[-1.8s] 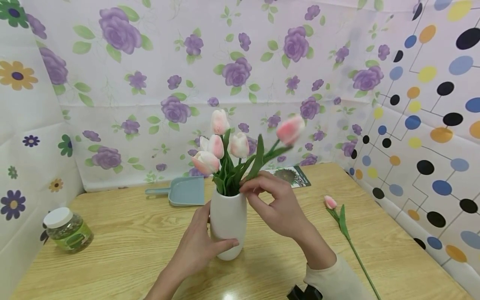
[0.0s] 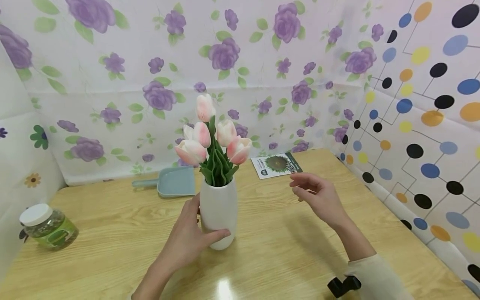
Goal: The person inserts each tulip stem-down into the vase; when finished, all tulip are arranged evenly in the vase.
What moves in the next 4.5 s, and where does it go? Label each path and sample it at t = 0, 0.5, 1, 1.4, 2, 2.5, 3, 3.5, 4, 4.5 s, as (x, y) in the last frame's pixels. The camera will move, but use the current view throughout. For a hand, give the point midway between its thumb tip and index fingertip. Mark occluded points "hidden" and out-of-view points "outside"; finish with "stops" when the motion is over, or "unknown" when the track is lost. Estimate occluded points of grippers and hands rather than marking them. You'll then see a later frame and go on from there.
right hand: (287, 182) (296, 187) (313, 194) (325, 199) (330, 206) (333, 216) (330, 218) (324, 220) (324, 213) (322, 208)

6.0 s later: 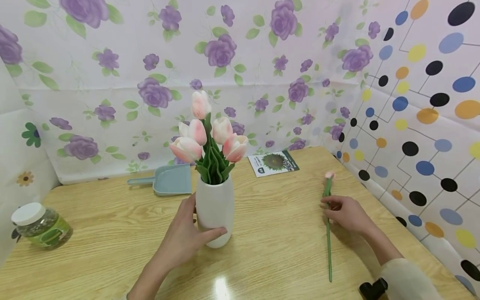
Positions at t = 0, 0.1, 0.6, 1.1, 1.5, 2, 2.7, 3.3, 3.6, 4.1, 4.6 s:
pink tulip with green stem: (328, 217) (327, 215) (315, 208) (303, 193) (294, 183) (287, 175) (290, 172) (289, 169) (289, 164) (286, 163) (290, 162)
right hand: (317, 205) (315, 203) (308, 193) (299, 176) (291, 168) (285, 160) (292, 157) (295, 155) stops

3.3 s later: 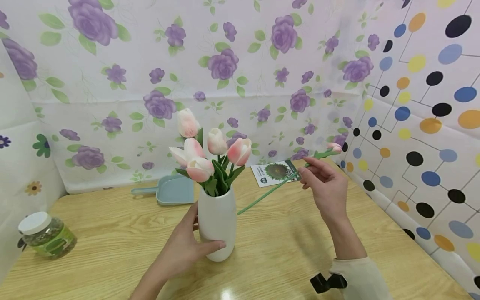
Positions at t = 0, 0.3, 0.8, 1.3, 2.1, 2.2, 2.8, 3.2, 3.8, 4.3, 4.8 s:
pink tulip with green stem: (290, 178) (290, 173) (288, 172) (291, 171) (298, 170) (299, 165) (296, 150) (298, 149) (285, 127) (262, 139) (247, 152)
right hand: (297, 164) (299, 162) (296, 163) (298, 163) (303, 158) (305, 153) (302, 139) (296, 142) (271, 132) (243, 159) (230, 176)

